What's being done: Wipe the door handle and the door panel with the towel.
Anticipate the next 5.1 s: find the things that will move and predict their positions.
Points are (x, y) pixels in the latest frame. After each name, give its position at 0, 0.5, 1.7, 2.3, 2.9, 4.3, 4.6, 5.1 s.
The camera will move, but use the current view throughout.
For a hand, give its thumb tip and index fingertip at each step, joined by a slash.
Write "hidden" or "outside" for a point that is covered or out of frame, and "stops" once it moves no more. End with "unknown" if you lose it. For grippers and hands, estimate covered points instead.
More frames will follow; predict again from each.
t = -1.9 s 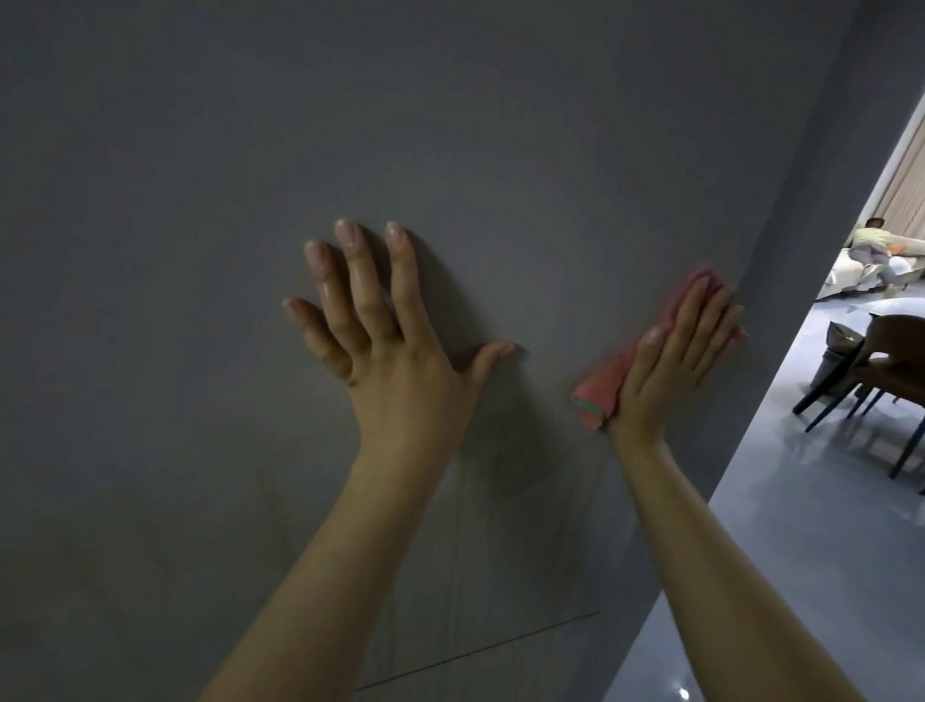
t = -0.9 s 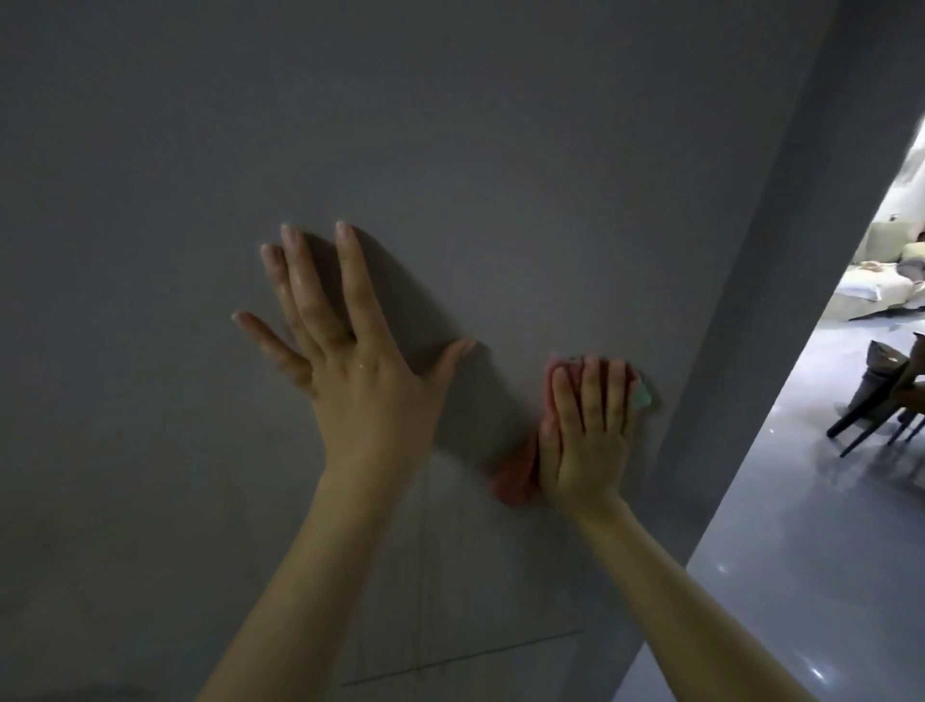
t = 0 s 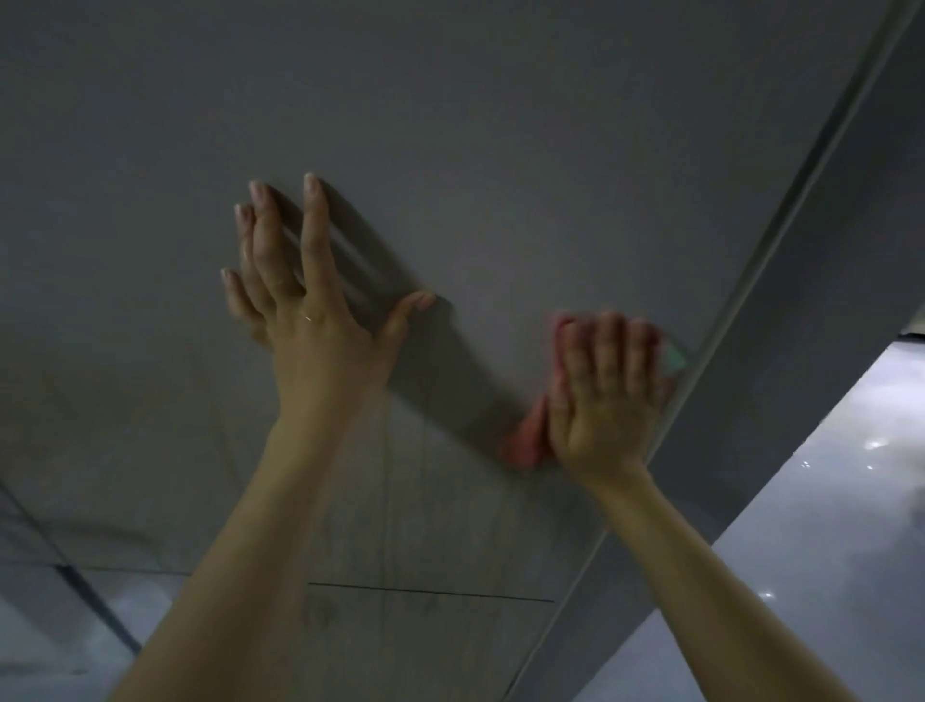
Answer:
pink and green towel: (593, 384) (590, 348) (318, 329) (145, 374) (71, 362) outside outside (43, 440)
left hand: (432, 286)/(303, 184) (401, 281)/(299, 184) (74, 275)/outside outside outside outside outside outside
right hand: (555, 363)/(572, 306) (568, 320)/(623, 275) (296, 305)/(336, 255) (123, 372)/(86, 316) (77, 366)/(10, 308) outside outside outside

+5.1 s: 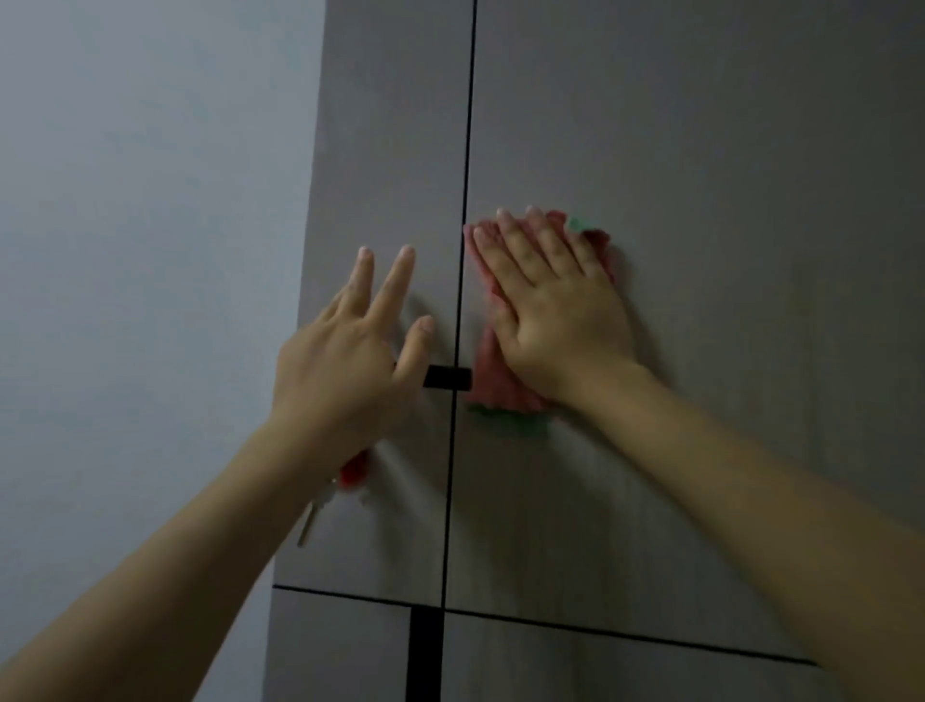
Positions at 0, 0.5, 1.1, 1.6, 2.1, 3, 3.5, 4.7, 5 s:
pink and green towel: (532, 311) (533, 285) (616, 279) (607, 284) (622, 320) outside outside outside outside
left hand: (431, 312)/(412, 234) (465, 314)/(451, 222) (632, 261)/(581, 199) (658, 267)/(652, 193) (656, 319)/(654, 242) outside outside outside outside
right hand: (488, 287)/(486, 219) (498, 269)/(493, 199) (683, 264)/(651, 207) (844, 293)/(815, 228) (714, 312)/(719, 268) outside outside outside outside

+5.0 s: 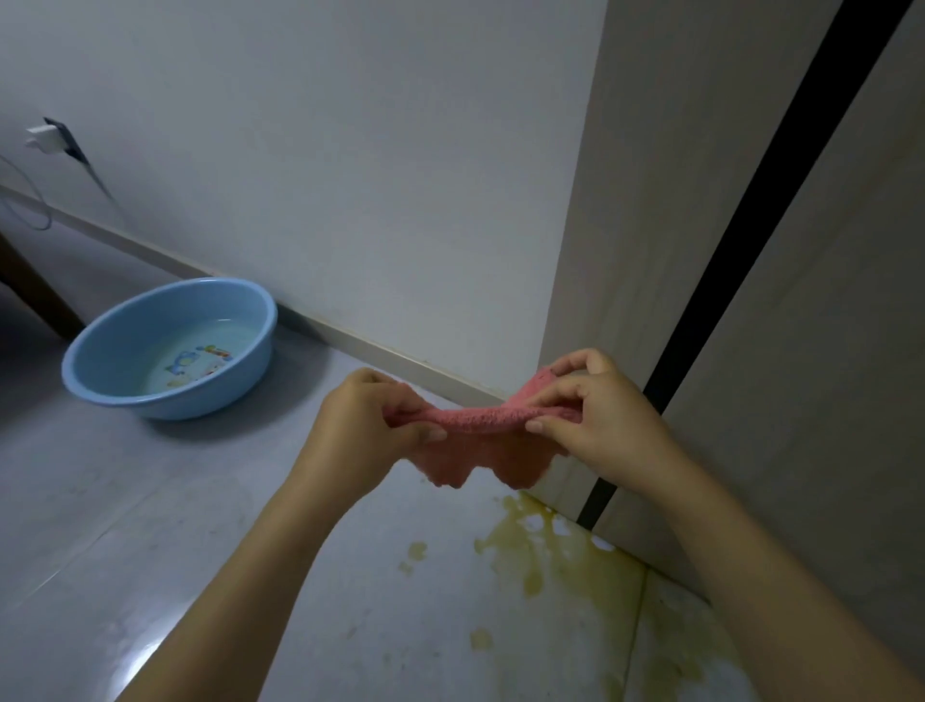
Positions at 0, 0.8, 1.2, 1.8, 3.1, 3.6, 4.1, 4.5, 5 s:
pink and green towel: (484, 434) (504, 439) (511, 419) outside hidden hidden hidden hidden hidden
left hand: (440, 432)/(438, 409) (463, 434)/(468, 423) (492, 385)/(502, 397) outside unknown
right hand: (521, 420)/(517, 407) (549, 369)/(554, 392) (567, 356)/(569, 379) outside unknown

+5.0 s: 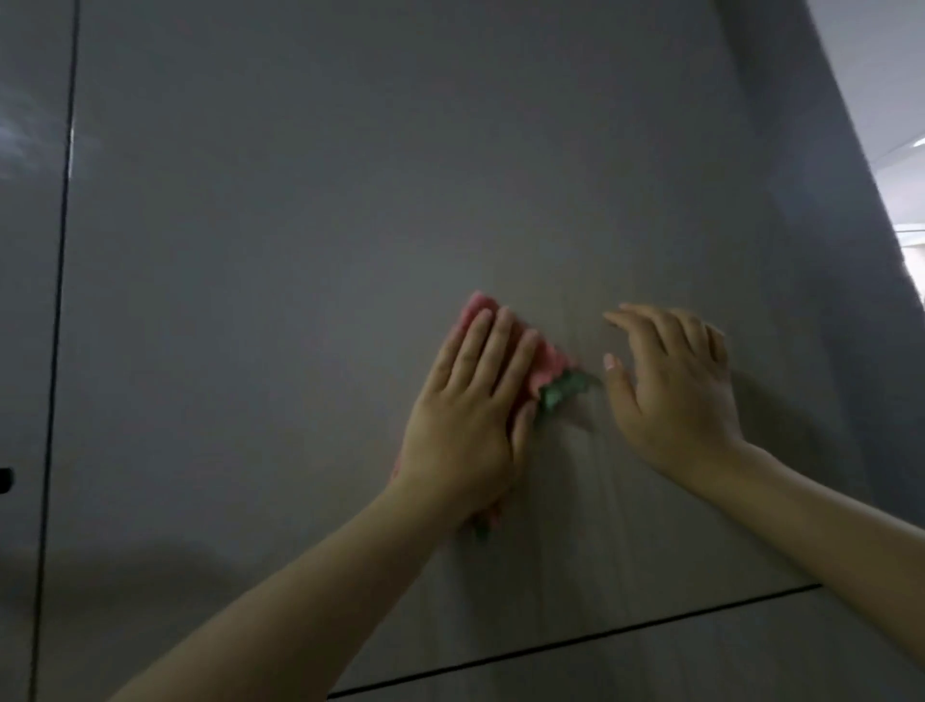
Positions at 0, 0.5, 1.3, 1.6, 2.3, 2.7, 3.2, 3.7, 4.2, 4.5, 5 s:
pink and green towel: (491, 402) (529, 380) (583, 396) (597, 324) (668, 307) (721, 325) (748, 369) (777, 384) (784, 435) (730, 384) (732, 510)
left hand: (528, 395)/(520, 330) (559, 380)/(560, 319) (615, 398)/(619, 341) (640, 312)/(623, 252) (707, 297)/(698, 238) (778, 316)/(775, 258) (816, 363)/(810, 302) (847, 373)/(829, 307) (861, 438)/(848, 369) (788, 367)/(764, 302) (799, 510)/(770, 431)
right hand: (613, 360)/(618, 321) (655, 360)/(644, 344) (683, 378)/(658, 356) (734, 401)/(717, 368) (790, 444)/(778, 400) (836, 479)/(816, 421) (861, 509)/(838, 462) (872, 547)/(846, 480) (873, 591)/(864, 509) stops

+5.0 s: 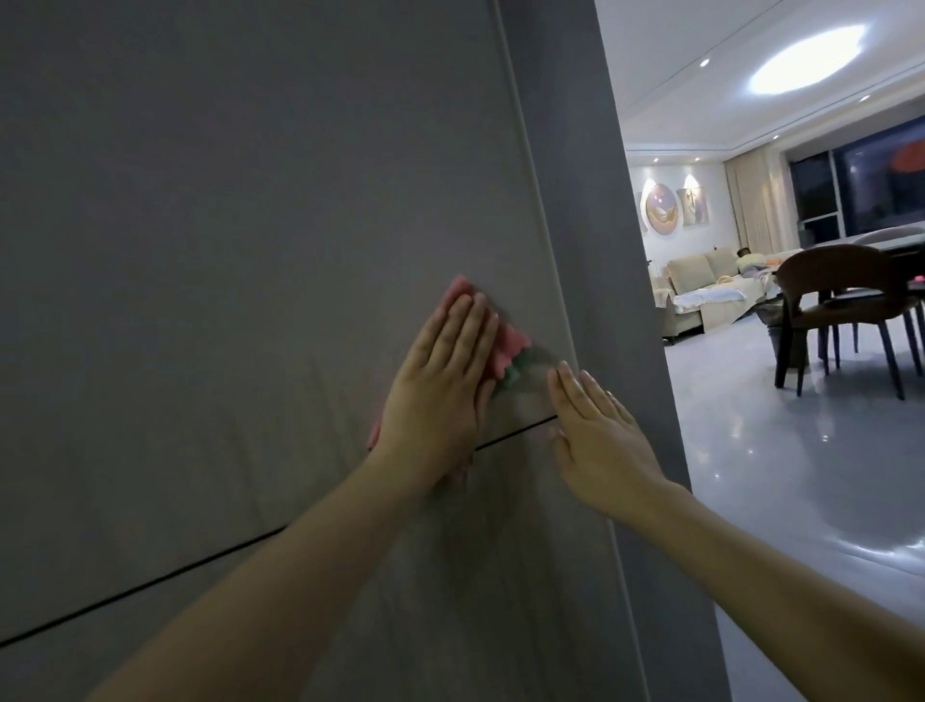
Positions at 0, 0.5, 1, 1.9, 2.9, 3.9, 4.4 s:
pink and green towel: (451, 379) (374, 410) (263, 400) (93, 422) outside outside outside
left hand: (498, 370)/(485, 306) (415, 410)/(407, 346) (295, 385)/(278, 313) (134, 411)/(96, 328) outside outside outside
right hand: (554, 422)/(556, 362) (530, 405)/(533, 346) (473, 412)/(471, 356) (316, 466)/(327, 402) (94, 542)/(107, 460) outside outside

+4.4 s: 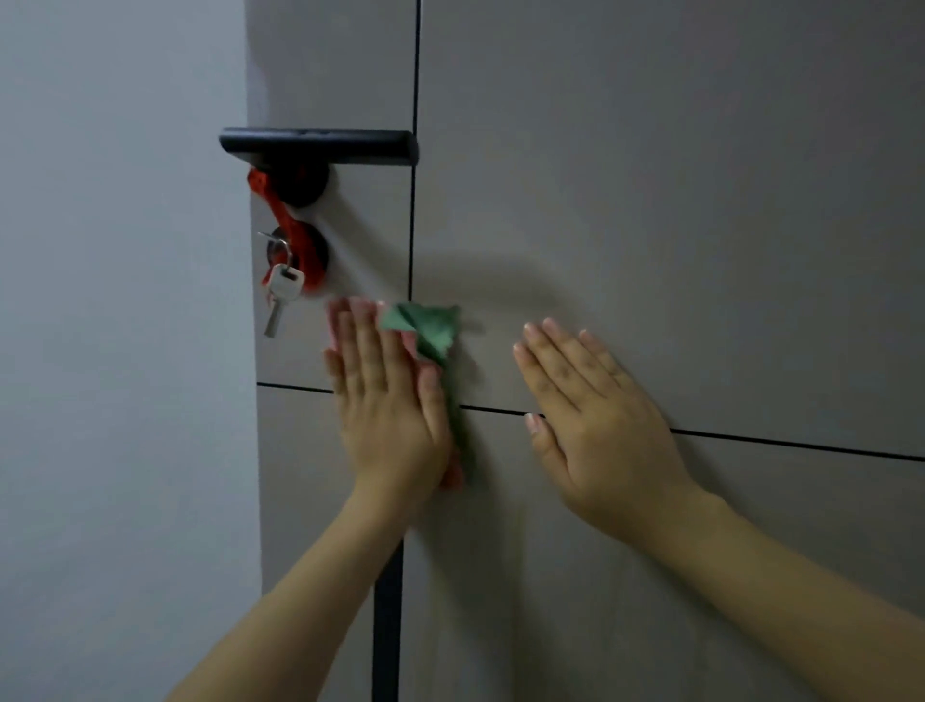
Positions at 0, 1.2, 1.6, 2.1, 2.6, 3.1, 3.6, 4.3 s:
pink and green towel: (400, 384) (346, 404) (350, 403) (503, 440) (669, 421) (787, 480) (888, 425) outside
left hand: (419, 359)/(366, 303) (387, 383)/(359, 325) (387, 384)/(359, 325) (540, 426)/(527, 360) (724, 414)/(724, 334) (844, 492)/(878, 421) outside outside
right hand: (536, 403)/(529, 340) (515, 409)/(529, 337) (522, 406)/(530, 339) (647, 554)/(658, 476) (822, 691)/(850, 600) outside/(892, 617) outside outside

